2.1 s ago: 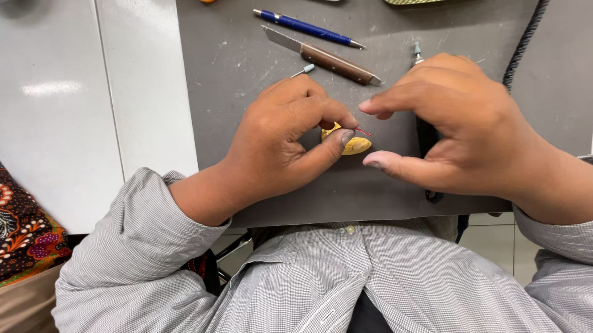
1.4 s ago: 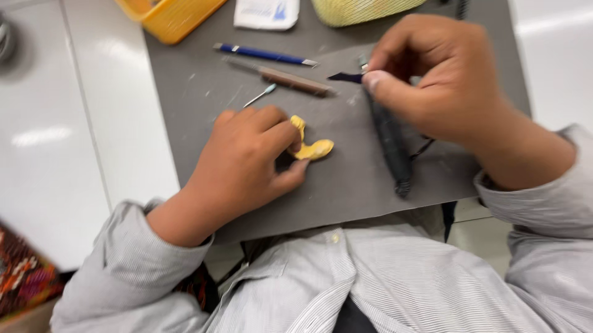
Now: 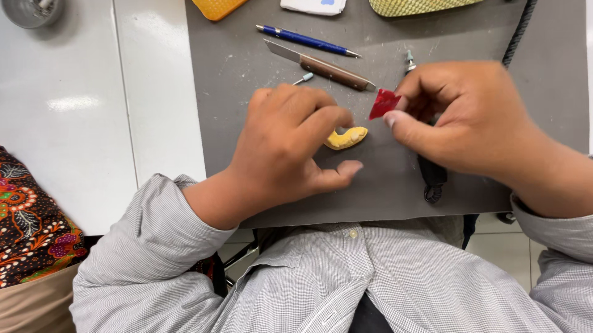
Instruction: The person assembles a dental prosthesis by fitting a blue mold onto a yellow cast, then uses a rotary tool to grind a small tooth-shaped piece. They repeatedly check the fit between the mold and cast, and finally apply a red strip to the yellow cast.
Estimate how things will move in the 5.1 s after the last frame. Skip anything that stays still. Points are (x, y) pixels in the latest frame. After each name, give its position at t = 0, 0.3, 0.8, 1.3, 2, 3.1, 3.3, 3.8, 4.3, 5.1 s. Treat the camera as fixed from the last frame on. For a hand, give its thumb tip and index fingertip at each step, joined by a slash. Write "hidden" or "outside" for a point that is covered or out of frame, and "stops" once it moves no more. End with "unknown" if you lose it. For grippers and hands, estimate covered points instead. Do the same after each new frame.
yellow dental cast: (335, 140) (337, 146) (332, 145) (333, 143) (340, 144) (329, 150) (327, 151) (332, 151) (330, 153) (326, 153)
red and blue articulating paper strip: (385, 104) (390, 122) (371, 128) (357, 110) (357, 119) (352, 146) (354, 146) (355, 153) stops
small tooth-shaped crown: (353, 136) (353, 136) (345, 143) hidden hidden (346, 151) (347, 151) (346, 152) (345, 152) hidden
left hand: (348, 160)/(339, 130) (338, 157)/(340, 139) (343, 147)/(336, 136) (343, 144)/(336, 136) (343, 147)/(335, 135) (341, 157)/(329, 146) (334, 159)/(325, 148) (332, 156)/(324, 147) (333, 158)/(329, 142) (335, 150)/(334, 140)
right hand: (392, 124)/(395, 116) (405, 132)/(413, 128) (390, 131)/(402, 124) (382, 118)/(388, 108) (372, 123)/(376, 114) (367, 152)/(378, 150) (366, 151)/(378, 147) (362, 150)/(375, 148) (361, 151)/(378, 149) (360, 149)/(373, 149)

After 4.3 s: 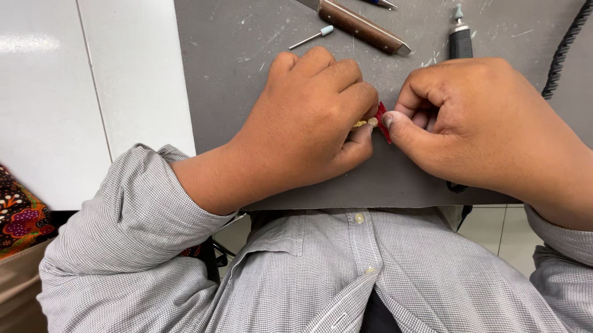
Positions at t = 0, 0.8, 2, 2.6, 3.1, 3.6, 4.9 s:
yellow dental cast: (360, 123) (355, 123) (356, 119) (380, 124) (365, 119) (350, 114) (355, 122)
red and blue articulating paper strip: (383, 122) (383, 123) (404, 136) (396, 122) (407, 111) (409, 117) (381, 127)
left hand: (363, 130)/(363, 110) (367, 120)/(369, 108) (365, 124)/(360, 115) (370, 125)/(369, 106) (365, 158)/(369, 139) (343, 176)/(334, 172) (368, 131)/(360, 118)
right hand: (395, 123)/(416, 121) (395, 121)/(410, 122) (409, 137)/(427, 134) (412, 122)/(421, 120) (419, 113)/(430, 110) (417, 113)/(431, 113) (395, 129)/(410, 136)

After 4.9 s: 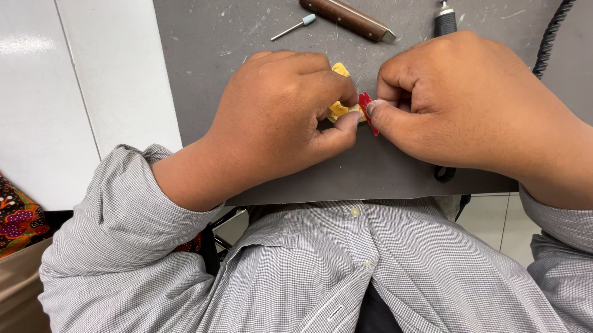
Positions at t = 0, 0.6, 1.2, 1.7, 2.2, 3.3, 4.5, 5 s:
yellow dental cast: (339, 107) (338, 110) (343, 115) (336, 99) (329, 82) (319, 81) (347, 117) (346, 131)
red and blue articulating paper strip: (368, 112) (361, 110) (363, 110) (362, 113) (359, 118) (344, 98) (399, 75) (399, 75)
left hand: (352, 116)/(342, 103) (352, 118)/(343, 109) (350, 121)/(343, 110) (350, 122)/(344, 116) (341, 122)/(342, 111) (335, 113)/(338, 102) (360, 119)/(350, 103) (349, 128)/(347, 106)
right hand: (383, 113)/(399, 119) (381, 113)/(397, 118) (384, 113)/(399, 120) (384, 114)/(399, 119) (383, 114)/(395, 115) (365, 132)/(393, 139) (378, 126)/(385, 108) (431, 91)/(491, 61)

